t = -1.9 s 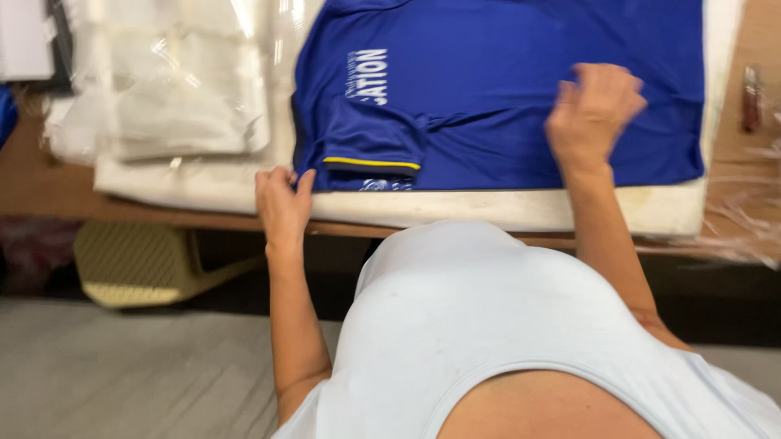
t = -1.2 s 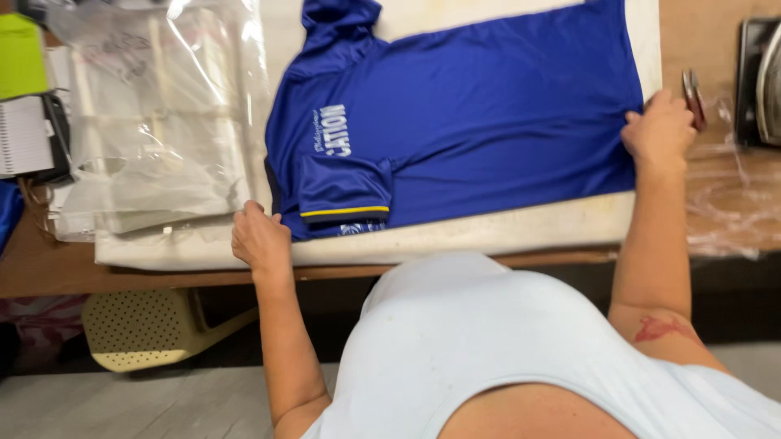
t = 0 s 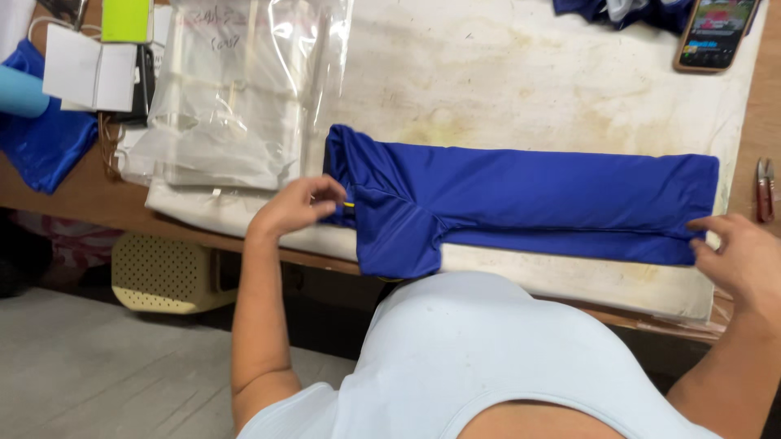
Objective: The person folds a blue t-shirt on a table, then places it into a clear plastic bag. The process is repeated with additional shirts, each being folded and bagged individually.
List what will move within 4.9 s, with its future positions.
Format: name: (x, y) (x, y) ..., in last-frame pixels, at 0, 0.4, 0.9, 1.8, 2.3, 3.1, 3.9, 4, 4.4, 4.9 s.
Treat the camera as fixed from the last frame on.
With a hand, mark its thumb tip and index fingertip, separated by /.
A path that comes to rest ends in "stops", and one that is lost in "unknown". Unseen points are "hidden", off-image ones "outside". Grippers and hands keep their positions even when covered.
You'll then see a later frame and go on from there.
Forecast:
blue t-shirt with yellow-trimmed sleeves: (522, 202) (521, 191) (510, 181) (515, 182) (519, 186) (520, 191) (524, 190) (524, 191) (520, 194) (518, 197)
left hand: (338, 204)/(343, 194) (339, 117)/(340, 132) (338, 128)/(329, 118) (375, 202)/(383, 198) (373, 193)/(377, 194) (352, 150)/(358, 160) (379, 153)/(372, 137) (387, 159)/(374, 137) (388, 163)/(381, 135) (367, 206)/(362, 195)
right hand: (700, 237)/(699, 223) (697, 158)/(710, 154) (681, 158)/(698, 145) (425, 213)/(424, 212) (433, 214)/(420, 215) (455, 195)/(446, 200) (385, 181)/(395, 178) (389, 177)/(399, 171) (398, 164)/(400, 145) (447, 220)/(447, 207)

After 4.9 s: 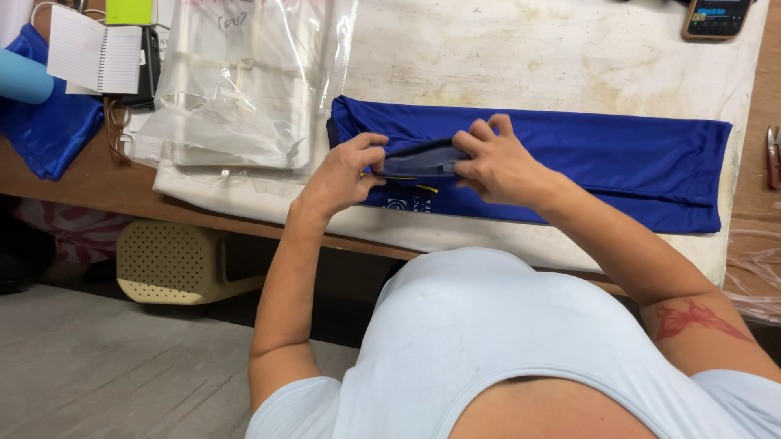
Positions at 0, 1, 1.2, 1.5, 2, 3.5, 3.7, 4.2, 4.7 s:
blue t-shirt with yellow-trimmed sleeves: (527, 167) (510, 170) (488, 168) (485, 160) (492, 158) (397, 148) (393, 146) (437, 109) (433, 124)
left hand: (381, 178)/(377, 167) (430, 181)/(443, 157) (435, 182)/(442, 172) (468, 211)/(487, 177) (473, 182)/(467, 143) (392, 195)/(389, 191) (358, 177)/(338, 182) (376, 174)/(391, 164) (465, 163)/(457, 133)
right hand: (462, 189)/(462, 175) (642, 190)/(655, 170) (688, 208)/(701, 200) (667, 191)/(700, 183) (631, 162)/(660, 124) (333, 97)/(334, 89) (361, 110)/(369, 82) (512, 135)/(508, 128) (423, 113)/(414, 90)

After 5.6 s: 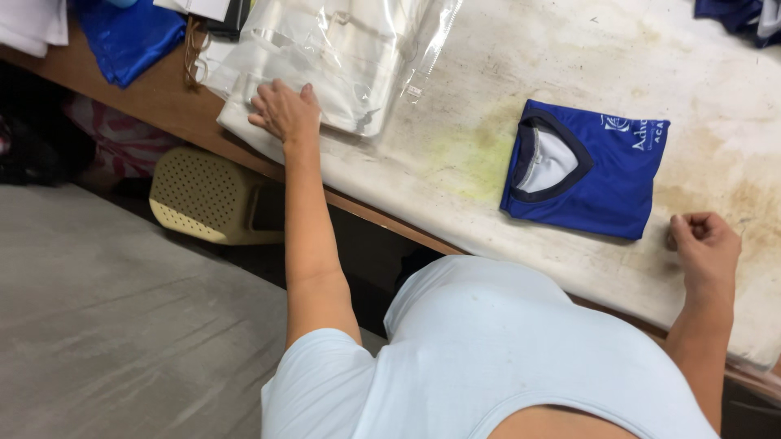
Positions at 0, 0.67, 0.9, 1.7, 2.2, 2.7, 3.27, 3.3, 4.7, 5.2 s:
blue t-shirt with yellow-trimmed sleeves: (586, 169) (586, 169) (586, 169) (637, 221) (650, 229) (634, 224) (595, 186) (595, 180) (513, 100) (536, 143)
clear plastic bag: hidden (339, 44) (376, 36) (472, 93) (475, 110) (492, 101) (496, 103) (499, 100) (483, 71) (498, 91)
left hand: (308, 89)/(282, 90) (330, 77)/(323, 67) (387, 50)/(383, 26) (479, 168)/(499, 146) (481, 149)/(511, 119) (496, 166)/(524, 128) (516, 171)/(545, 133) (513, 170)/(541, 134) (499, 161)/(527, 119) (496, 199)/(519, 154)
right hand: (673, 217)/(674, 221) (667, 215)/(671, 220) (662, 214)/(667, 219) (678, 251)/(712, 255) (528, 156)/(527, 131) (632, 168)/(641, 154) (577, 118)/(592, 112) (579, 111)/(596, 107) (458, 147)/(441, 113) (475, 171)/(464, 137)

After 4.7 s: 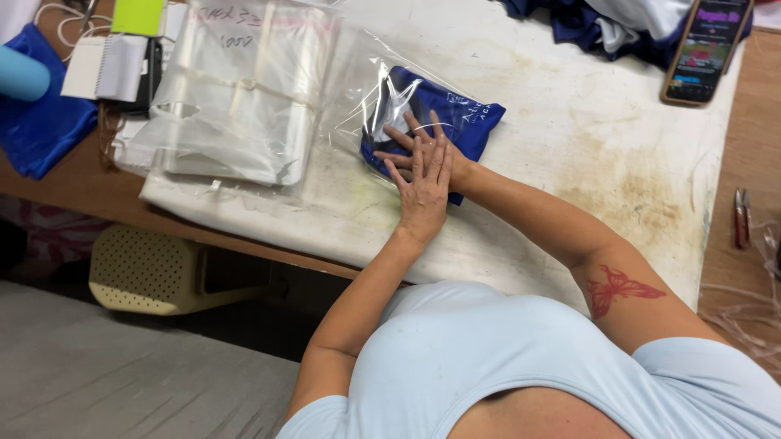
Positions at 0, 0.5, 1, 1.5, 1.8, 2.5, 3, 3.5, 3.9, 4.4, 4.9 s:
blue t-shirt with yellow-trimmed sleeves: (433, 132) (461, 167) (431, 143) (409, 125) (416, 130) (413, 148) (422, 165) (425, 167) (426, 164) (421, 167) (420, 169)
clear plastic bag: (403, 110) (419, 125) (418, 132) (418, 133) (419, 132) (421, 157) (426, 173) (429, 175) (430, 175) (422, 169) (420, 169)
thin adhesive backing strip: hidden hidden hidden hidden hidden (491, 200) (458, 213) hidden hidden hidden hidden
left hand: (435, 187)/(450, 146) (441, 222)/(449, 179) (436, 227)/(436, 182) (442, 234)/(440, 183) (412, 161)/(393, 121) (427, 238)/(411, 176) (425, 244)/(406, 181) (370, 258)/(395, 228) (395, 253)/(399, 248) (373, 240)/(376, 237) (367, 220)/(370, 224)
right hand: (397, 180)/(373, 152) (416, 200)/(400, 171) (418, 185)/(398, 160) (405, 172)/(386, 146) (448, 209)/(437, 184) (460, 230)/(455, 227) (464, 262)/(452, 256) (733, 352)/(738, 321) (545, 213)/(547, 163) (499, 218)/(496, 218) (495, 197)/(491, 205)

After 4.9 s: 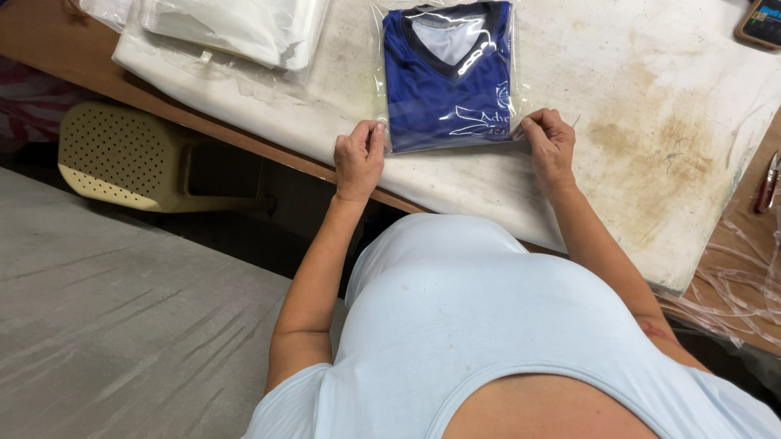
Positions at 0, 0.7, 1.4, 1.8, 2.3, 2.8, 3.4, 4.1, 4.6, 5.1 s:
blue t-shirt with yellow-trimmed sleeves: (448, 77) (449, 88) (458, 92) outside outside outside hidden hidden hidden hidden
clear plastic bag: (448, 77) (449, 88) (458, 92) outside outside outside hidden hidden hidden hidden
blue t-shirt with yellow-trimmed sleeves: hidden hidden outside outside outside (489, 55) (442, 59) (484, 105) (576, 71) (631, 142)
left hand: (381, 124)/(383, 130) (392, 122)/(370, 103) (422, 75)/(404, 62) outside outside (560, 91)/(583, 86) outside (385, 132)/(361, 114) unknown
right hand: (524, 121)/(517, 129) (526, 104)/(535, 96) (563, 88)/(585, 58) (627, 119)/(639, 108) (630, 118)/(640, 106) (603, 121)/(639, 96) (550, 84)/(554, 74) (458, 126)/(442, 92) outside (563, 364)/(545, 349)

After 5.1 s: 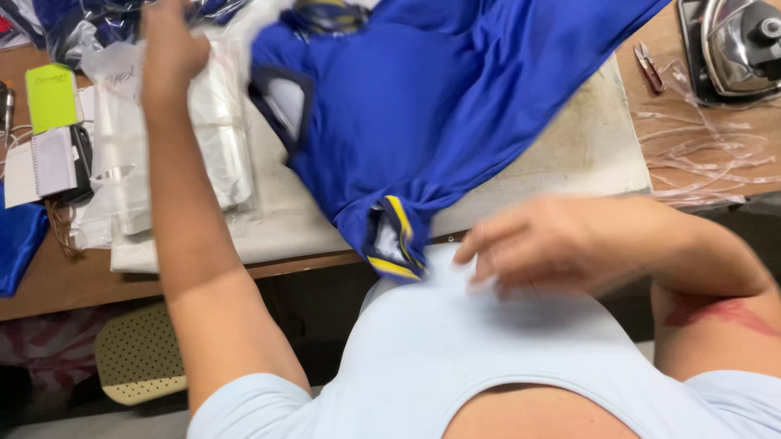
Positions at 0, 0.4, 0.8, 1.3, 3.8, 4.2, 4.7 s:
blue t-shirt with yellow-trimmed sleeves: (439, 98) (416, 94) (439, 150) (445, 147) (435, 134) (433, 143) hidden
left hand: (212, 25)/outside (376, 237)/(366, 207) (328, 284)/(324, 273) (297, 100)/(274, 66) (295, 48)/(271, 48) (279, 115)/(268, 114) unknown
right hand: (519, 281)/(496, 277) (537, 102)/(542, 76) (626, 197)/(633, 175) (563, 52)/(573, 41) (473, 22)/outside (576, 123)/(608, 117) unknown

